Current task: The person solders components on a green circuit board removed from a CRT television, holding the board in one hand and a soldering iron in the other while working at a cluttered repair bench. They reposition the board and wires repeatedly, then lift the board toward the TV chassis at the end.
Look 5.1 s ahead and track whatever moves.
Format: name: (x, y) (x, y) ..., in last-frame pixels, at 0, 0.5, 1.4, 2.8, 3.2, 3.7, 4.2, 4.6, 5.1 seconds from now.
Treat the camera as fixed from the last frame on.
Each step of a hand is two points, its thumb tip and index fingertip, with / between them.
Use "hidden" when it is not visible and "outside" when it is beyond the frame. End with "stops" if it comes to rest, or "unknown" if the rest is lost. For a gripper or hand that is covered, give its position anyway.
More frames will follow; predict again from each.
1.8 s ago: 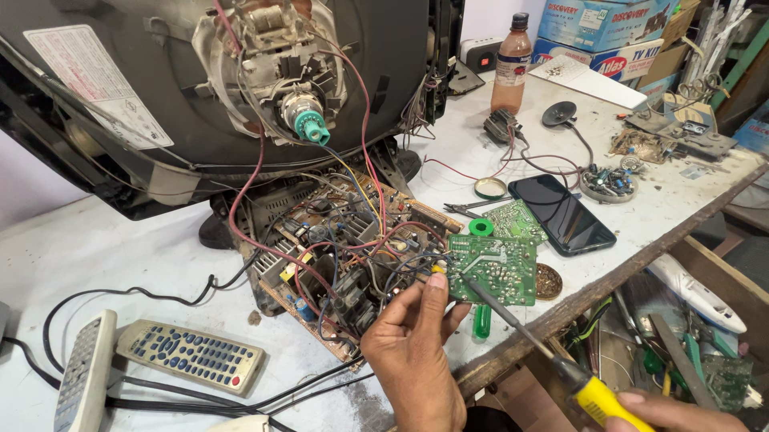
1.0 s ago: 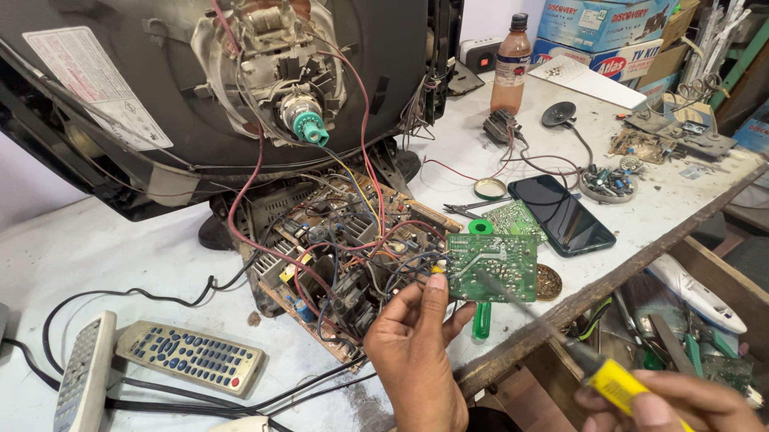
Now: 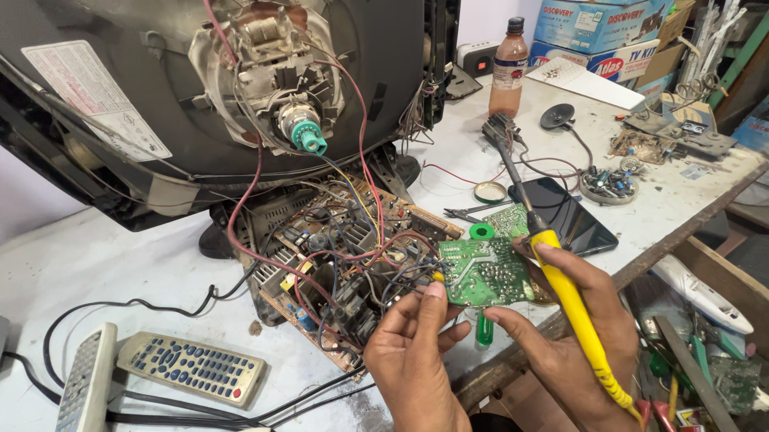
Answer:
green circuit board with attached wires: (485, 272) (475, 274) (469, 264) stops
yellow-handled soldering iron: (546, 244) (532, 244) (604, 344) (582, 354) (574, 352) (563, 354) (599, 366) (570, 388) (550, 387)
left hand: (433, 290)/(439, 289) (427, 298)/(431, 298) (422, 299)/(422, 295) (427, 294)/(431, 298) stops
right hand: (492, 314)/(552, 251) (480, 313)/(535, 252) (692, 369)/(642, 340) (662, 371)/(610, 337) (653, 369)/(610, 341) (635, 383)/(604, 351) (659, 401)/(630, 358) (608, 393)/(627, 408) (576, 408)/(573, 397)

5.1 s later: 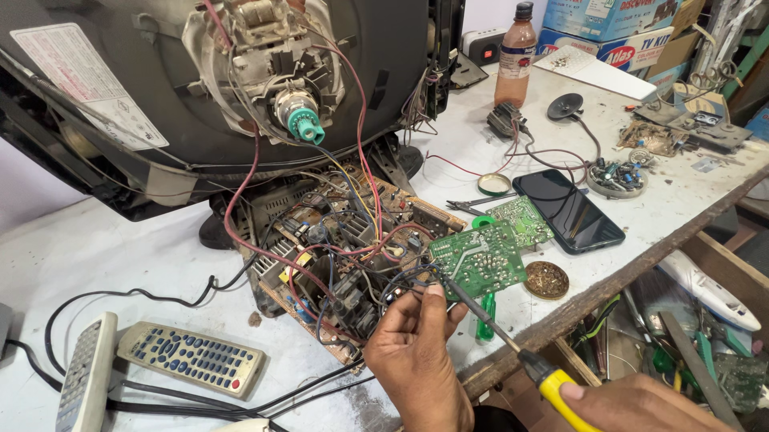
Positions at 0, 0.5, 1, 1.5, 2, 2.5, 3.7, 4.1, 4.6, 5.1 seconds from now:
green circuit board with attached wires: (477, 259) (476, 259) (477, 259) (477, 259) (478, 257) (479, 256) (480, 265) (479, 269) (478, 275) (479, 278)
yellow-handled soldering iron: (552, 382) (539, 393) (551, 390) (550, 386) (614, 366) (620, 348) (560, 232) (557, 235) (555, 241) (554, 243)
right hand: (577, 403)/(574, 392) (563, 413)/(567, 402) (576, 428)/(565, 402) (575, 419)/(564, 394) (631, 362)/(611, 367) (666, 391)/(648, 347) (516, 286)/(565, 236) (512, 291)/(562, 240) (510, 298)/(557, 246) (509, 302)/(555, 250)

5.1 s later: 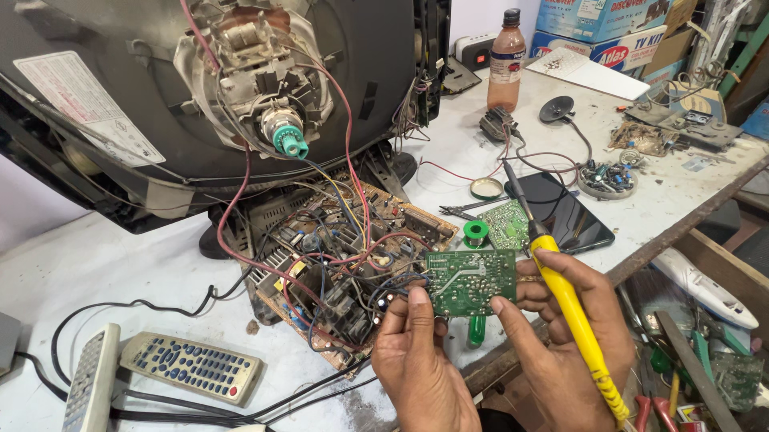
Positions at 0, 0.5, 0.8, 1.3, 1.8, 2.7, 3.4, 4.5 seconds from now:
green circuit board with attached wires: (471, 282) (473, 285) (472, 289) (457, 311) (455, 320) (460, 315) (464, 314) (480, 303)
yellow-handled soldering iron: (543, 246) (547, 248) (572, 253) (624, 285) (555, 290) (544, 286) (543, 284) (653, 383)
left hand: (416, 292)/(426, 293) (417, 294)/(424, 292) (415, 299)/(416, 296) (401, 312)/(401, 307) (400, 319)/(400, 311) (405, 315)/(404, 310) (406, 314)/(407, 310) (418, 301)/(423, 305)
right hand: (501, 305)/(545, 253) (503, 311)/(548, 258) (540, 306)/(578, 264) (666, 287)/(648, 270) (581, 291)/(567, 279) (566, 284)/(554, 272) (564, 282)/(551, 270) (706, 373)/(675, 356)

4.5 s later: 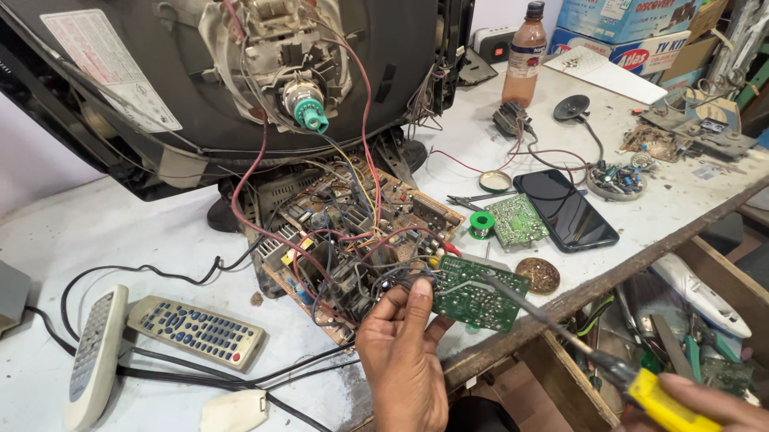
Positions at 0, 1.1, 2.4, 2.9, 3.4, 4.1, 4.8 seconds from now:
yellow-handled soldering iron: (640, 385) (525, 250) (522, 253) (522, 253) (611, 361) (548, 410) (548, 413)
right hand: (694, 379)/(665, 361) (465, 321)/(522, 255) (461, 327)/(519, 258) (464, 324)/(521, 256) (617, 377)/(614, 354) (576, 406)/(580, 405) (572, 407)/(578, 410)

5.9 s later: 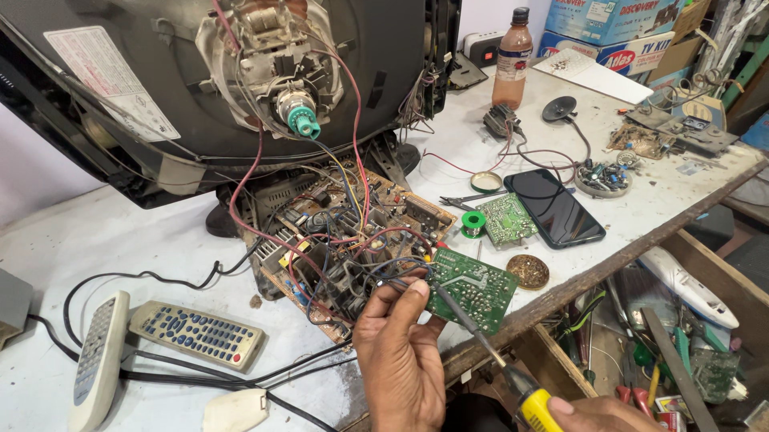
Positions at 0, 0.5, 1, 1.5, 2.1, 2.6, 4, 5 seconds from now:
yellow-handled soldering iron: (533, 402) (535, 401) (537, 397) (541, 394) (559, 397) (545, 394) (574, 395) (578, 390)
right hand: (562, 402)/(572, 411) (562, 403)/(572, 414) (560, 402)/(571, 415) (579, 420)/(573, 393) (589, 394)/(576, 400) (576, 398)/(565, 404) (592, 373)/(565, 384) (587, 373)/(571, 394)

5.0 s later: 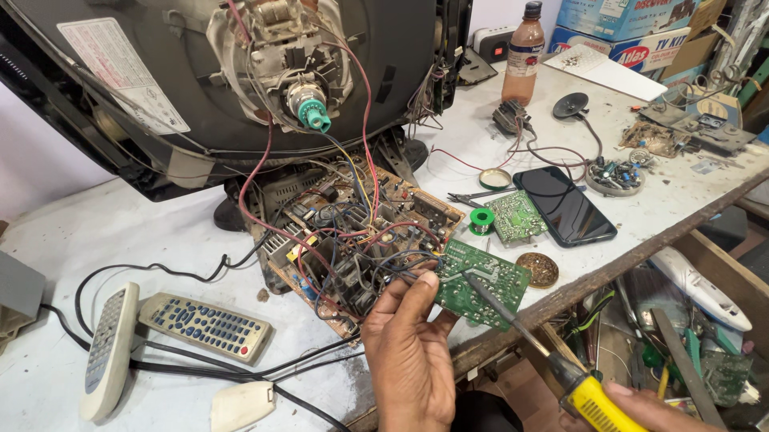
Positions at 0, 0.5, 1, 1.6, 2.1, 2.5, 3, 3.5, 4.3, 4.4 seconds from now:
green circuit board with attached wires: (483, 283) (484, 281) (485, 282) (472, 290) (467, 285) (466, 285) (473, 284) stops
yellow-handled soldering iron: (584, 390) (587, 395) (615, 357) (521, 252) (512, 240) (511, 240) (584, 344) (549, 408) (534, 405) (535, 405)
left hand: (422, 279)/(419, 280) (423, 277)/(427, 274) (422, 279)/(427, 275) (416, 296)/(418, 281) (415, 297)/(413, 290) (414, 300)/(414, 295) (421, 296)/(419, 289) stops
right hand: (593, 373)/(577, 395) (599, 364)/(571, 384) (628, 351)/(583, 347) (458, 327)/(521, 254) (465, 323)/(514, 244) (465, 323)/(513, 244) (597, 357)/(603, 319) (567, 397)/(583, 423) (553, 425)/(544, 405) (554, 422)/(546, 406)

